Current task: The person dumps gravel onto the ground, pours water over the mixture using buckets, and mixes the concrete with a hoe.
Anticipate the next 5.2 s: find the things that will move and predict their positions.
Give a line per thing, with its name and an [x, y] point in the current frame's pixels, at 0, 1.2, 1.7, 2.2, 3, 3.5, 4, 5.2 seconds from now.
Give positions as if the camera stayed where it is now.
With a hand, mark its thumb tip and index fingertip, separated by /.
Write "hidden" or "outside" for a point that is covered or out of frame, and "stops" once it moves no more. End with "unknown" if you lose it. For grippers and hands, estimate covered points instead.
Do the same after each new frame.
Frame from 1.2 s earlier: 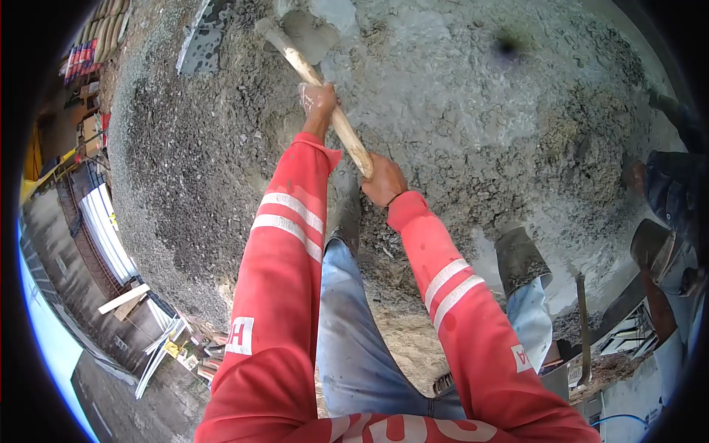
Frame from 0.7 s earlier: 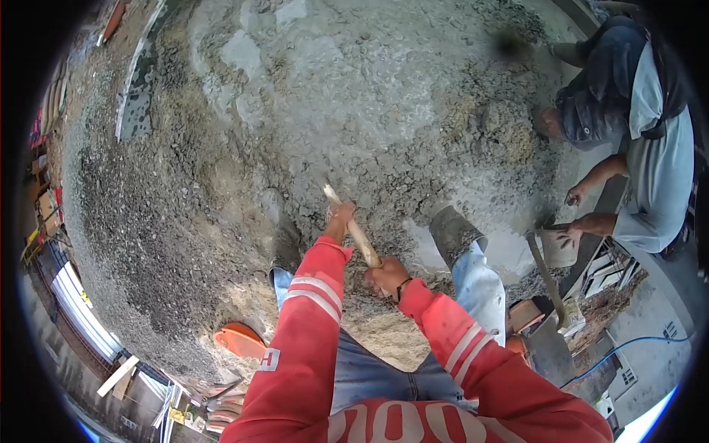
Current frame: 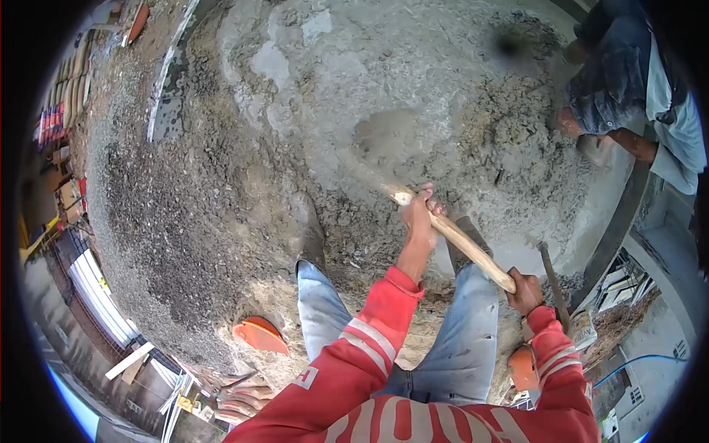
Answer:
hoe with a light wooden handle: [421, 210] [439, 260] [353, 199] [395, 265] [574, 269] [598, 351] [527, 308] [522, 312]
left hand: [428, 190]/[428, 183] [424, 226]/[423, 230] [353, 174]/[344, 168] [402, 253]/[403, 257] [562, 225]/[559, 220] [518, 262]/[500, 249] [561, 266]/[557, 275] [519, 285]/[521, 291]
right hand: [508, 287]/[509, 276] [499, 337]/[499, 328] [451, 280]/[452, 265] [426, 310]/[428, 299] [597, 318]/[598, 313] [543, 420]/[548, 412] [587, 360]/[580, 360] [591, 363]/[589, 338]

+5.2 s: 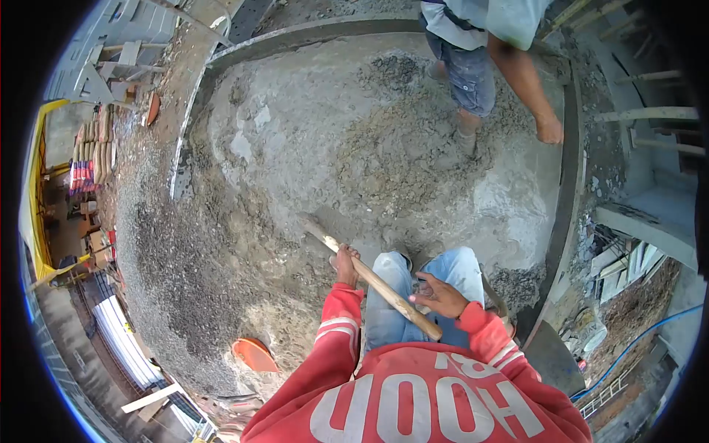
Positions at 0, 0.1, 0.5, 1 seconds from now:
hoe with a light wooden handle: [357, 266] [337, 248] [291, 200] [448, 167]
left hand: [342, 242]/[344, 246] [330, 232]/[333, 233] [303, 194]/[305, 197] [446, 162]/[449, 164]
right hand: [418, 299]/[423, 279] [389, 304]/[393, 283] [348, 221]/[346, 211] [507, 173]/[502, 169]

